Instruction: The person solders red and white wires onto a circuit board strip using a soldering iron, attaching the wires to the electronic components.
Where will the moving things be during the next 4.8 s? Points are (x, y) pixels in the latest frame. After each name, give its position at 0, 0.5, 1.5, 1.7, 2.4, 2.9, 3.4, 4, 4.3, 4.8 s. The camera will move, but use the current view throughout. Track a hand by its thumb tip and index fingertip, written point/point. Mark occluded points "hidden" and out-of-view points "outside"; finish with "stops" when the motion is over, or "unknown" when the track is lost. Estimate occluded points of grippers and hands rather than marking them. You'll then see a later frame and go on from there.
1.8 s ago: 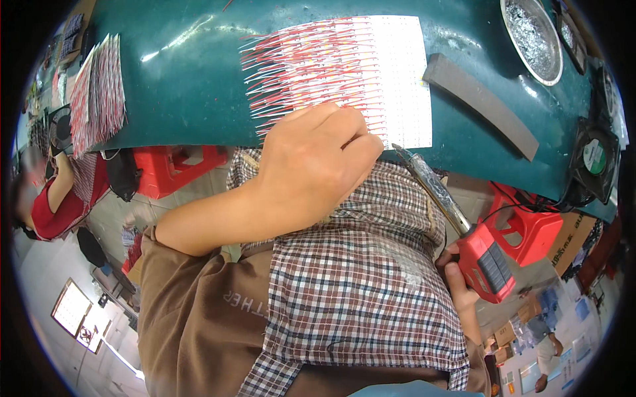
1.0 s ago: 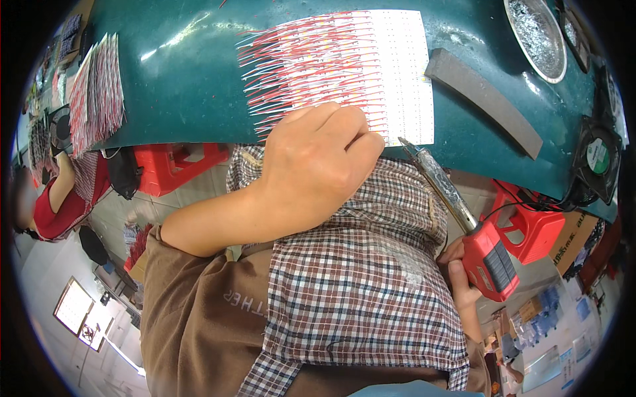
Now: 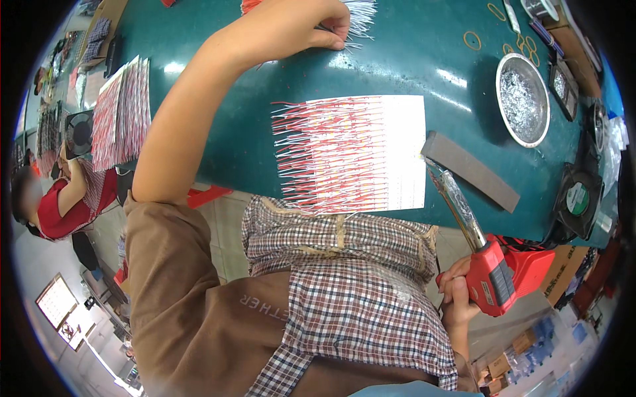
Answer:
red soldering iron gun: (483, 250) (488, 247) (495, 244) (493, 242) (472, 226) (474, 235) (473, 230) (489, 231) (490, 232) (476, 231)
left hand: (338, 39)/(335, 32) (350, 35)/(344, 28) (354, 136)/(370, 126) (355, 138)/(372, 128) (354, 142)/(372, 128) (355, 150)/(372, 135) (355, 149)/(372, 134) (355, 142)/(374, 130) stops
right hand: (456, 279)/(455, 274) (459, 275)/(459, 271) (461, 274)/(460, 269) (457, 273)/(457, 267) (444, 262)/(445, 254) (443, 270)/(444, 261) (444, 267)/(444, 258) (453, 263)/(454, 258) (453, 267)/(458, 254) (446, 267)/(448, 256)

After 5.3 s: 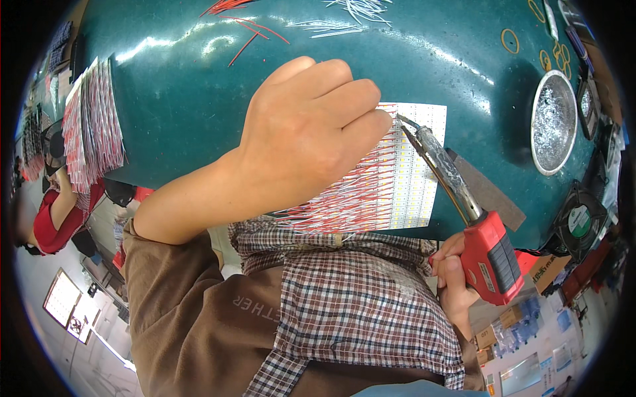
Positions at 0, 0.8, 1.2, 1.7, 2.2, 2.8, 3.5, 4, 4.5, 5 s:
red soldering iron gun: (480, 223) (486, 232) (481, 229) (476, 238) (484, 240) (492, 237) (491, 237) (462, 226) (457, 219) (458, 216)
short white wire: hidden hidden hidden hidden hidden hidden (388, 101) (367, 80) (362, 77) (358, 71)
left hand: (356, 124)/(381, 115) (354, 128)/(380, 119) (357, 127)/(381, 120) (359, 144)/(381, 134) (358, 142)/(380, 132) (366, 122)/(368, 111) (368, 109)/(362, 99) (351, 91)/(344, 85) (346, 89)/(341, 81) (343, 88)/(330, 80)
right hand: (446, 259)/(449, 250) (450, 263)/(456, 245) (446, 260)/(447, 253) (440, 270)/(442, 264) (445, 270)/(448, 266) (453, 266)/(453, 259) (453, 266)/(454, 257) (421, 262)/(423, 250) (423, 256)/(422, 251) (423, 252)/(424, 245)

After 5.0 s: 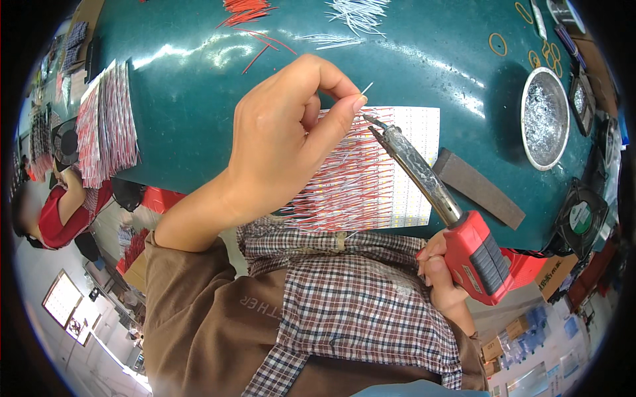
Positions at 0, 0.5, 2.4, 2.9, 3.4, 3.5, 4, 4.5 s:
red soldering iron gun: (460, 223) (476, 233) (477, 225) (490, 228) (488, 245) (489, 245) (492, 248) (479, 242)
short white wire: (366, 89) (356, 75) hidden hidden hidden hidden hidden hidden
small bunch of white wires: (331, 41) (331, 41) (331, 41) (331, 41) (354, 57) (327, 64) hidden hidden
left hand: (352, 105)/(341, 98) (336, 86)/(332, 81) unknown
right hand: (428, 259)/(428, 253) (437, 263)/(439, 257) (445, 254)/(449, 250) (455, 258)/(457, 252) (454, 274)/(455, 267) (455, 274)/(455, 267) (457, 276)/(459, 268) (447, 274)/(452, 255)

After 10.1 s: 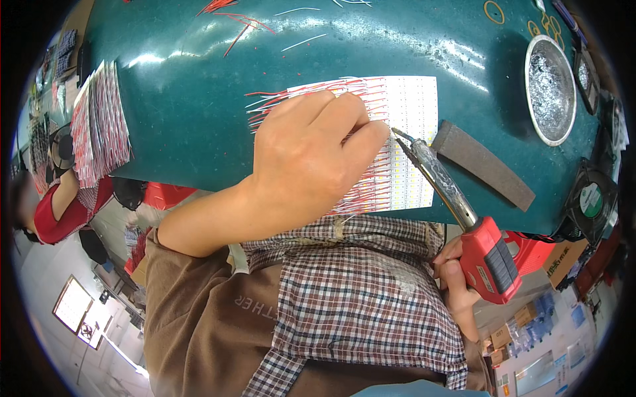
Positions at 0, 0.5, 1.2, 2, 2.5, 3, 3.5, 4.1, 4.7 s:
red soldering iron gun: (476, 228) (483, 229) (486, 228) (479, 230) (472, 227) (479, 229) (469, 244) (475, 244) (485, 237)
short white wire: (303, 42) (303, 42) (318, 40) hidden hidden hidden hidden hidden hidden
left hand: (359, 137)/(377, 127) (358, 139)/(379, 127) (306, 39)/(293, 28) (361, 141)/(374, 136) (359, 143)/(377, 136) (354, 143)/(373, 136) (346, 165)/(366, 155) (347, 159)/(369, 152) (320, 17)/(315, 5)
right hand: (448, 263)/(449, 253) (451, 261)/(453, 257) (454, 260)/(456, 256) (449, 263)/(450, 253) (445, 261)/(447, 254) (449, 262)/(449, 257) (438, 277)/(440, 263) (441, 276)/(444, 268) (453, 270)/(453, 262)

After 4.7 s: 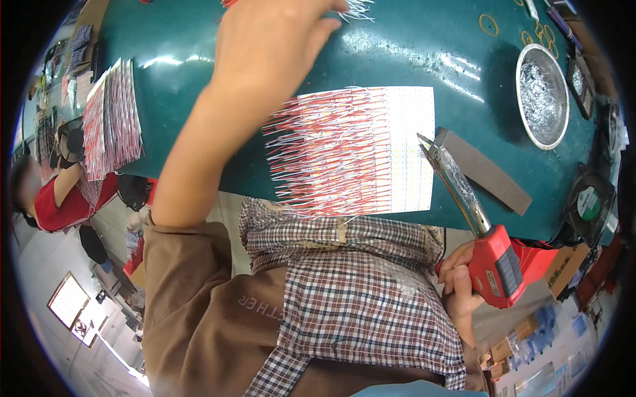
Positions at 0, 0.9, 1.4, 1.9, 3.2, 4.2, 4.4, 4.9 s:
red soldering iron gun: (487, 235) (493, 236) (476, 235) (472, 234) (484, 238) (474, 239) stops
left hand: (341, 29)/(338, 18) (364, 117)/(386, 108) (359, 153)/(381, 143) (358, 157)/(382, 145) (363, 164)/(387, 153) (371, 158)/(388, 151) (371, 158)/(385, 150) (374, 163)/(386, 152)

